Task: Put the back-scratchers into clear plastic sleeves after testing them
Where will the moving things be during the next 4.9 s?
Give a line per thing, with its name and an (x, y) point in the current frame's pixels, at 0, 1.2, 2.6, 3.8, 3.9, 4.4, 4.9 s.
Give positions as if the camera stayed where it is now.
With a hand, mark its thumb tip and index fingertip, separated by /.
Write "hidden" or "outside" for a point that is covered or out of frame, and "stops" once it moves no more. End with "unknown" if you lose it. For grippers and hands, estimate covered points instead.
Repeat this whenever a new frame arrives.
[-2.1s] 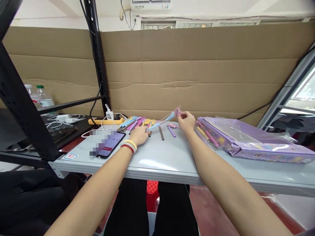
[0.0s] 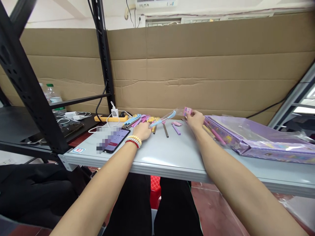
right hand: (187, 114)/(186, 114) (184, 114)/(184, 115) (185, 113)/(183, 115) (183, 110)/(183, 110) (183, 110)/(183, 111) (181, 112)/(183, 112) (179, 116)/(178, 115)

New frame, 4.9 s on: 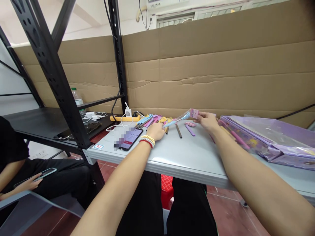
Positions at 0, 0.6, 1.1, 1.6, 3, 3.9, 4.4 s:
right hand: (193, 116)/(192, 114) (192, 119)/(191, 119) (198, 118)/(197, 118) (201, 116)/(201, 116) (199, 114)/(197, 112) (198, 115)/(198, 118) (196, 115)/(198, 118)

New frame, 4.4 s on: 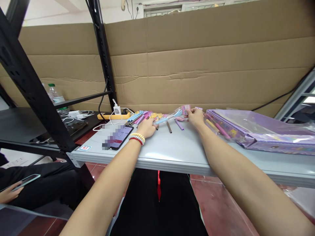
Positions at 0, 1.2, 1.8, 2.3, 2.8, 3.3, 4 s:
blue back-scratcher: (168, 117) (172, 112) (176, 113) (173, 113) (162, 109) (159, 108) (156, 114)
clear plastic sleeve with pink header: (175, 114) (178, 108) (180, 109) (177, 110) (162, 106) (157, 104) (154, 112)
right hand: (185, 110)/(186, 112) (171, 110)/(170, 115) (168, 112)/(169, 116) (165, 114)/(167, 117) (159, 115)/(161, 116) (161, 130)/(161, 123) (160, 129)/(163, 128)

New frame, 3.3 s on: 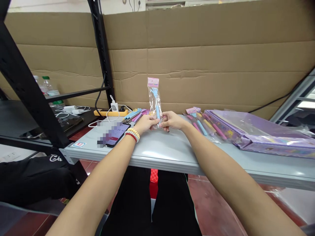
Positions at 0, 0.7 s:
blue back-scratcher: (157, 106) (154, 113)
clear plastic sleeve with pink header: (155, 102) (152, 110)

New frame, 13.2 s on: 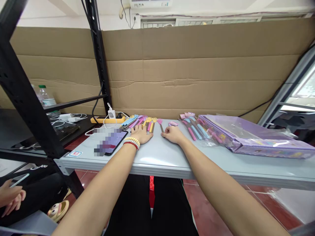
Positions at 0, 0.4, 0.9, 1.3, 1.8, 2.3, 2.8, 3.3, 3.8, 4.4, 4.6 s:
left hand: (153, 133)/(146, 126) (154, 132)/(147, 125) (146, 131)/(144, 130) (144, 131)/(144, 132) (145, 130)/(145, 131) (146, 131)/(146, 131) (146, 130)/(145, 130) (143, 130)/(143, 127) (143, 128)/(142, 125) stops

